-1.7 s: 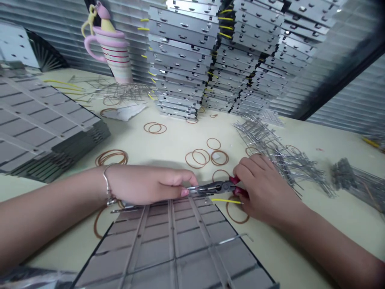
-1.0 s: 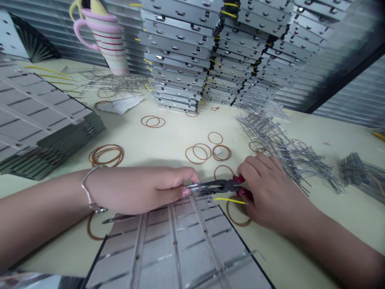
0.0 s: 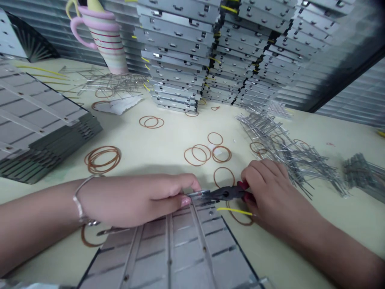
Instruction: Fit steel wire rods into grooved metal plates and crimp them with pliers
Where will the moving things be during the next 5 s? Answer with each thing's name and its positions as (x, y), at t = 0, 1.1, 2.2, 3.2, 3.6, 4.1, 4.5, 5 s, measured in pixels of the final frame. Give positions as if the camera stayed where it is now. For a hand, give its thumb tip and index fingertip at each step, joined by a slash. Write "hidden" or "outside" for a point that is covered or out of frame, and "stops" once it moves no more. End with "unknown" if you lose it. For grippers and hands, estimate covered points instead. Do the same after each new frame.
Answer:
red-handled pliers: (233, 193) (229, 198) hidden (240, 170) stops
grooved metal plate with yellow lead: (171, 253) (100, 272) (174, 171) outside outside stops
grooved metal plate with yellow lead: (27, 104) (27, 104) (27, 104) (27, 104) (27, 104) (87, 124) (140, 142) (211, 166)
steel wire rod grid: hidden hidden hidden hidden hidden (295, 162) (345, 133) (212, 158)
left hand: (189, 203)/(198, 209) (178, 225)/(191, 234) (172, 135)/(194, 165) (186, 142)/(192, 158) unknown
right hand: (255, 190)/(249, 192) (216, 168)/(225, 181) unknown

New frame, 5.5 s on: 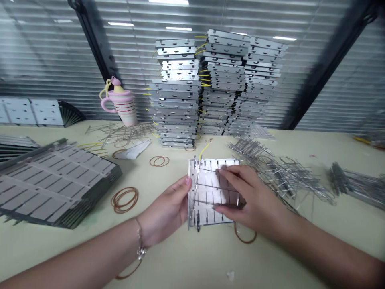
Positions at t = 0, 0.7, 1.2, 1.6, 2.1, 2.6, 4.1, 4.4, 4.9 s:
red-handled pliers: (241, 191) (241, 191) (241, 191) (241, 191) (241, 191) (240, 190) (230, 207) stops
grooved metal plate with yellow lead: (214, 193) (217, 191) (218, 192) (199, 237) (200, 269) (190, 258) (182, 267) (183, 266) (184, 264)
steel wire rod grid: (212, 189) (215, 191) (217, 193) (199, 233) (200, 264) (188, 256) (182, 261) stops
left hand: (197, 178)/(206, 171) (198, 179)/(206, 170) (198, 181)/(201, 172) (197, 188)/(205, 187) (212, 224)/(218, 236) (204, 213)/(212, 222) (201, 214)/(208, 231) (199, 214)/(205, 230) (200, 213)/(211, 227)
right hand: (220, 203)/(218, 171) (223, 206)/(218, 178) (215, 207)/(212, 181) (250, 179)/(240, 161) (222, 222)/(222, 223) (256, 200)/(254, 195) (245, 202)/(239, 199) (244, 200)/(238, 198) (246, 200)/(242, 200)

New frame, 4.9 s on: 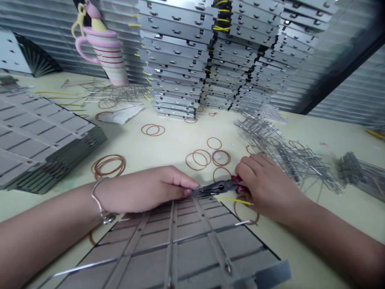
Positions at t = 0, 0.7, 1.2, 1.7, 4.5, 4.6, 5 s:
red-handled pliers: (227, 186) (241, 169) (240, 175) hidden (268, 175) stops
grooved metal plate with yellow lead: (171, 245) (155, 238) (166, 226) (164, 197) outside stops
grooved metal plate with yellow lead: (36, 128) (36, 128) (36, 128) (36, 128) (209, 173) (210, 172) (212, 169)
steel wire rod grid: (171, 241) (159, 230) hidden hidden hidden hidden hidden
steel wire rod grid: hidden hidden hidden hidden (281, 140) (263, 144) (217, 167)
left hand: (194, 192)/(206, 207) (190, 196)/(198, 208) (178, 199)/(189, 208) (173, 153)/(192, 167) (194, 148)/(215, 146) (194, 149)/(211, 142) (194, 152)/(201, 140)
right hand: (246, 182)/(242, 182) (256, 174)/(251, 168) (240, 200)/(226, 172) unknown

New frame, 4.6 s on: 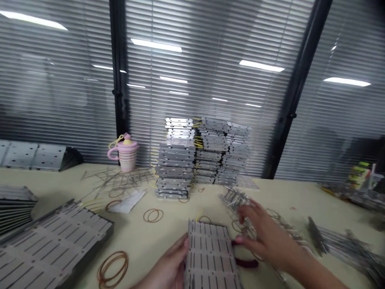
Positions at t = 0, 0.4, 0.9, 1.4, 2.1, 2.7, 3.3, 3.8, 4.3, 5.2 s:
red-handled pliers: (244, 255) (244, 255) (244, 255) (244, 255) (244, 255) (244, 255) (239, 252) (231, 273) (232, 279) (238, 268)
grooved metal plate with yellow lead: (211, 258) (212, 254) (215, 255) (215, 254) (215, 260) outside outside outside outside outside
steel wire rod grid: (242, 225) (214, 251) (214, 249) (214, 251) (214, 256) outside outside outside outside outside
left hand: (195, 239)/(206, 227) (195, 240)/(199, 225) (198, 245)/(203, 225) (199, 246)/(203, 222) (199, 248)/(195, 222) (192, 237)/(196, 234) (198, 279)/(206, 285) (199, 283)/outside (203, 287)/outside (200, 286)/outside
right hand: (235, 237)/(236, 216) (228, 283)/(214, 229) (218, 272)/(214, 227) (218, 271)/(215, 227) (217, 280)/(210, 235) (250, 242)/(248, 220) (259, 255)/(241, 251) (245, 272)/(244, 269) (243, 276)/(240, 268) (252, 266)/(249, 265)

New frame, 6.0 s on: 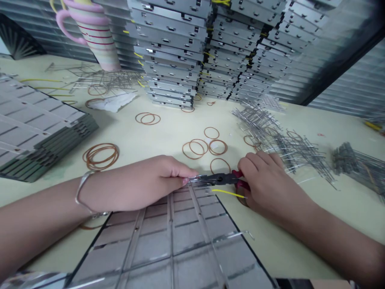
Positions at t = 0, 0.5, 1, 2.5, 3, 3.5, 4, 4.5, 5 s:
red-handled pliers: (227, 179) (241, 166) hidden (292, 177) stops
grooved metal plate with yellow lead: (164, 235) (157, 222) (151, 196) outside stops
grooved metal plate with yellow lead: (27, 119) (27, 119) (27, 119) hidden hidden (204, 183) (213, 164) stops
steel wire rod grid: (164, 233) (158, 218) hidden hidden hidden hidden hidden hidden hidden
steel wire rod grid: hidden hidden hidden hidden (293, 156) (295, 160) (259, 147) (214, 162) (215, 161)
right hand: (242, 180)/(244, 180) (256, 170)/(244, 151) unknown

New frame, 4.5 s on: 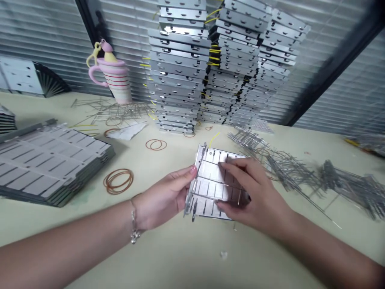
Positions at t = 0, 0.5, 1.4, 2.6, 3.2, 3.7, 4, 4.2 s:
red-handled pliers: (272, 194) (272, 194) (272, 194) (241, 202) (236, 201) (233, 199) stops
grooved metal plate with yellow lead: (218, 185) (217, 185) (191, 207) (195, 257) (189, 258) (179, 262) stops
steel wire rod grid: (217, 183) (218, 182) (200, 210) (194, 254) (190, 253) (184, 253) (183, 254) (187, 252)
left hand: (202, 170)/(213, 170) (203, 171)/(214, 168) (201, 170)/(205, 163) (202, 206)/(210, 214) (203, 206)/(210, 212) (204, 204)/(214, 209) (203, 205)/(213, 211) (205, 207)/(219, 213)
right hand: (223, 201)/(222, 164) (225, 200)/(225, 164) (271, 178)/(270, 151) (259, 207)/(254, 204) (247, 207)/(248, 203) (245, 196)/(244, 192) (247, 198)/(245, 195) (249, 200)/(246, 198)

